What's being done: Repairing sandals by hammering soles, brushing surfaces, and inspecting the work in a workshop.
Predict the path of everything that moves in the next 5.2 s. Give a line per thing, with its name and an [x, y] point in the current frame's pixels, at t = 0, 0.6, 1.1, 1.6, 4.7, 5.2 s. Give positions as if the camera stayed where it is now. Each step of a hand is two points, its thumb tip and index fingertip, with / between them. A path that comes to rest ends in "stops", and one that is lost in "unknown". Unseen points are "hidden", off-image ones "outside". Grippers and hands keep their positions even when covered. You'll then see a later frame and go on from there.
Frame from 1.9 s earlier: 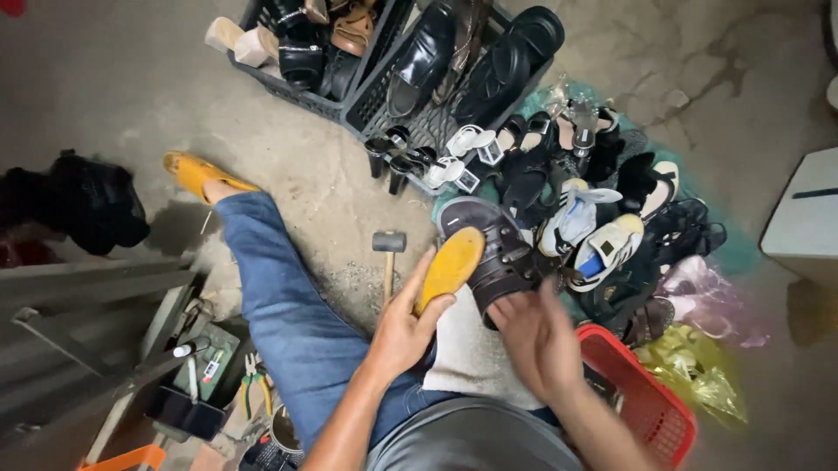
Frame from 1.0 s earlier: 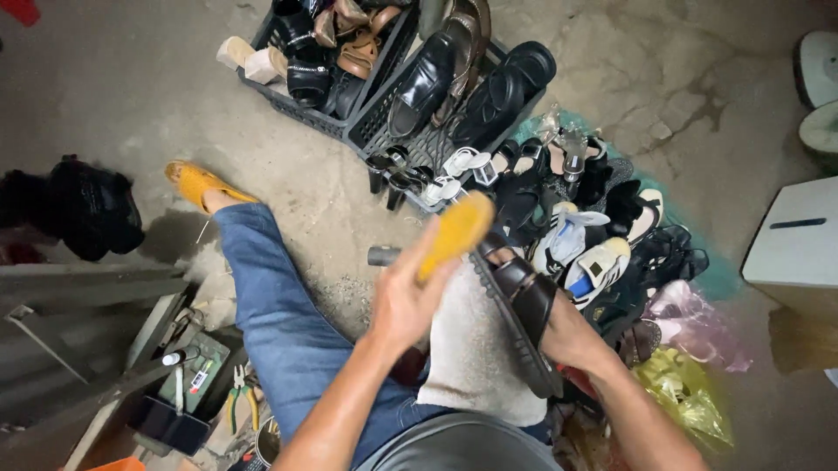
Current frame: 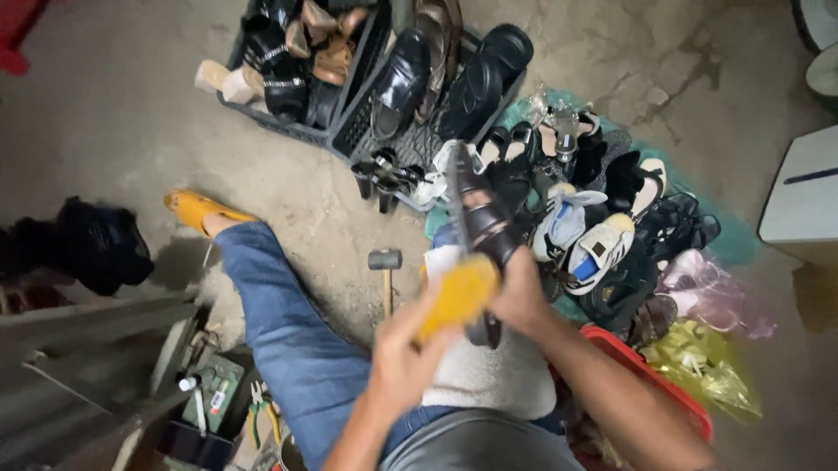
yellow shoe brush: [457, 298] [447, 297] [419, 302] [456, 329] outside outside
dark brown strapped sandal: [479, 235] [487, 245] [486, 259] [513, 225] outside outside
left hand: [454, 324]/[433, 276] [468, 334]/[428, 277] [450, 326]/[434, 352] [448, 355]/[434, 305] outside outside
right hand: [491, 265]/[492, 261] [488, 265]/[495, 275] [581, 245]/[574, 210] [555, 214]/[514, 191] unknown

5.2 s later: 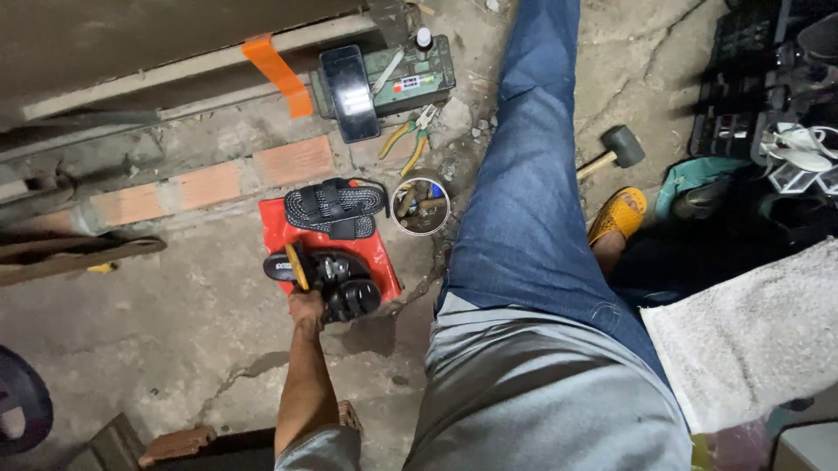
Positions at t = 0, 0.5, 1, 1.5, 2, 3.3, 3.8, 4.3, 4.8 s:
yellow shoe brush: [299, 268] [265, 259] [559, 199] [823, 181] [602, 116] hidden [624, 137] stops
dark brown strapped sandal: [318, 268] [311, 248] [618, 195] outside outside outside outside outside outside
rubber mallet with wooden handle: [617, 150] [617, 150] [617, 150] [617, 150] [617, 150] [734, 120] outside outside outside
left hand: [319, 282]/[307, 283] [304, 267]/[297, 269] [575, 230]/[566, 244] [783, 216]/[762, 222] [579, 137]/[575, 144] [707, 148]/[695, 142] outside outside outside

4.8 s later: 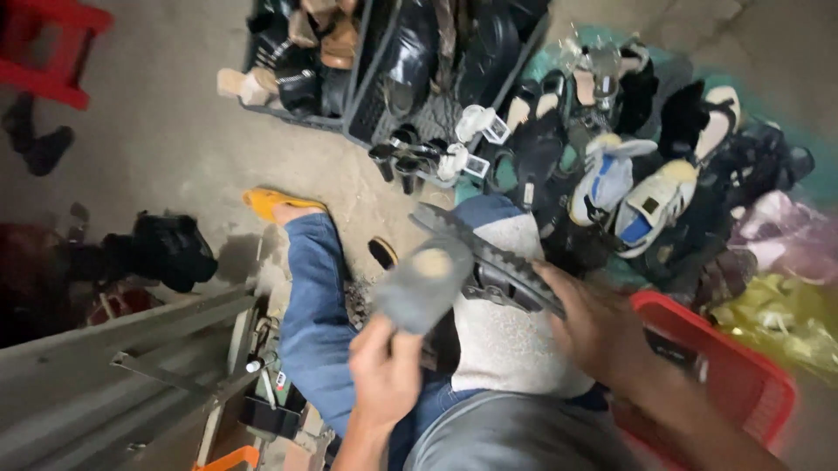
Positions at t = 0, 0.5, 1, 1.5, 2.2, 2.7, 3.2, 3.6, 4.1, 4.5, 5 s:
dark brown strapped sandal: [495, 266] [508, 282] [517, 286] [491, 258] [490, 263] [482, 274] [498, 275] [522, 273] [535, 282] [539, 277] [547, 278]
rubber mallet with wooden handle: [422, 289] [422, 265] [442, 277] [399, 250] [407, 260] [320, 311] [446, 289] [456, 321] [409, 289] [395, 263] [377, 268]
left hand: [411, 328]/[411, 343] [406, 301]/[399, 325] [433, 302]/[438, 270] [394, 268]/[406, 290] [400, 272]/[422, 289] [325, 338]/[350, 369] [437, 317]/[439, 329] [432, 339]/[433, 352] [400, 315]/[399, 338] [399, 299]/[400, 318] [386, 300]/[386, 324]
right hand: [554, 314]/[541, 268] [574, 328]/[557, 279] [530, 333]/[537, 245] [481, 258]/[487, 232] [488, 258]/[495, 231] [499, 290]/[500, 264] [528, 290]/[551, 268] [556, 306]/[553, 270] [583, 311]/[584, 272] [597, 307]/[593, 273] [603, 301]/[607, 276]

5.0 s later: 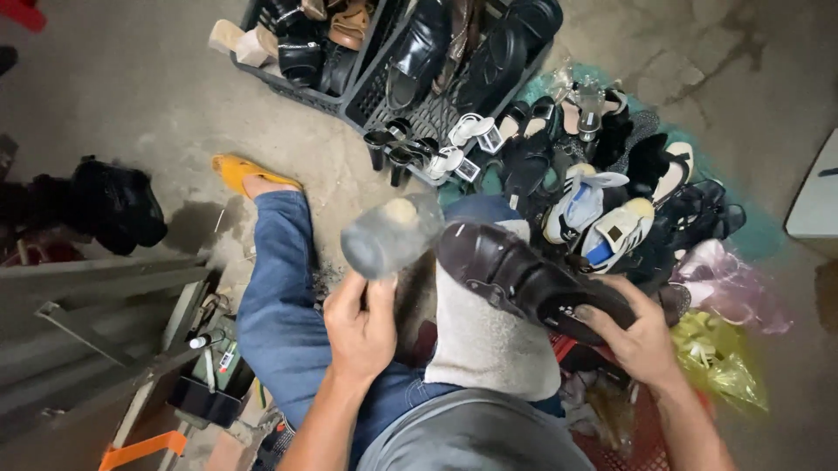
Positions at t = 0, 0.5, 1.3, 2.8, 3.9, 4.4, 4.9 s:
dark brown strapped sandal: [530, 284] [527, 277] [504, 231] [520, 253] [514, 299] [506, 288] [505, 268]
rubber mallet with wooden handle: [390, 239] [445, 236] [453, 264] [450, 290] [461, 237] [374, 229] [387, 217]
left hand: [388, 276]/[383, 301] [436, 259]/[428, 252] [433, 297]/[438, 297] [428, 310]/[429, 301] [444, 271]/[446, 263] [382, 256]/[378, 255] [399, 284]/[389, 253]
right hand: [581, 311]/[586, 289] [573, 297]/[577, 281] [536, 262]/[544, 263] [556, 220]/[575, 183] [513, 234]/[512, 210] [506, 228]/[505, 204] [521, 215]/[520, 199]

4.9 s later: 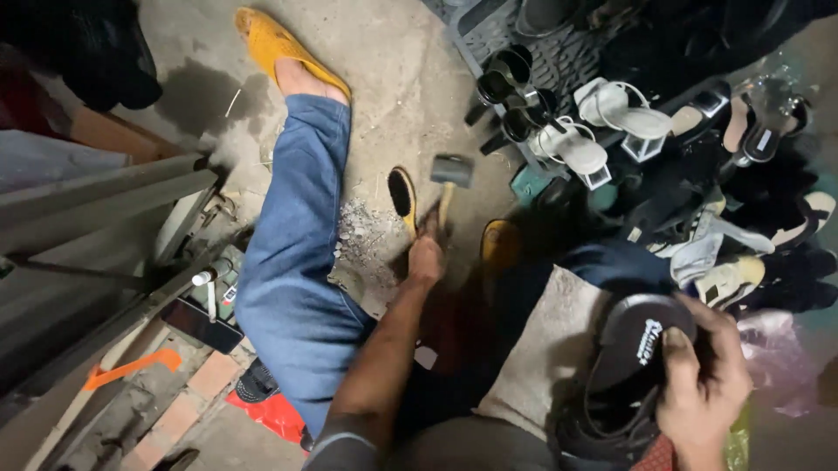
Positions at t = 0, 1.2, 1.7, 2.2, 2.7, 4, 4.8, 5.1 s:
yellow shoe brush: [403, 200] [371, 186] [533, 352] [613, 453] [586, 390] [597, 382] [588, 463] [598, 429]
dark brown strapped sandal: [626, 386] [619, 337] [662, 422] [611, 364] [640, 398] [691, 431] [698, 392] [690, 415]
left hand: [435, 253]/[434, 214] [376, 230]/[378, 218] [514, 396]/[501, 336] [571, 441]/[577, 397] [560, 400]/[562, 353] [572, 399]/[569, 353] [559, 445]/[571, 415] [570, 425]/[579, 390]
right hand: [681, 334]/[682, 301] [717, 396]/[749, 392] outside/[686, 427] [692, 374]/[616, 342] [722, 399]/[630, 337] outside/[738, 359] outside/[775, 336] outside/[733, 331]

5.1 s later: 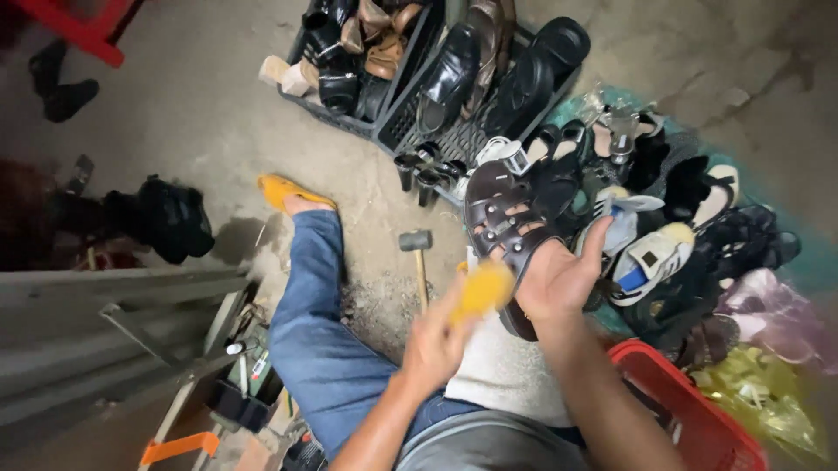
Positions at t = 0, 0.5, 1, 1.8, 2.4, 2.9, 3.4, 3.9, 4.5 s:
yellow shoe brush: [482, 293] [471, 268] [441, 241] [456, 320] [477, 281] [479, 275] [467, 280] [481, 308] [467, 287]
dark brown strapped sandal: [507, 242] [507, 253] [553, 289] [556, 265] [528, 326] [547, 354] [546, 314] [538, 308] [545, 308]
left hand: [477, 311]/[462, 272] [464, 286]/[444, 247] [442, 269]/[429, 232] [449, 345]/[438, 299] [473, 307]/[458, 265] [465, 291]/[451, 249] [464, 303]/[450, 263] [474, 330]/[481, 290] [459, 313]/[456, 269]
right hand: [608, 214]/[513, 189] [558, 222]/[493, 217] [488, 300]/[501, 273] [532, 293]/[532, 288] [536, 278]/[539, 300] [514, 303]/[504, 268] [509, 347]/[517, 296] [547, 353]/[533, 280] [547, 362]/[545, 273]

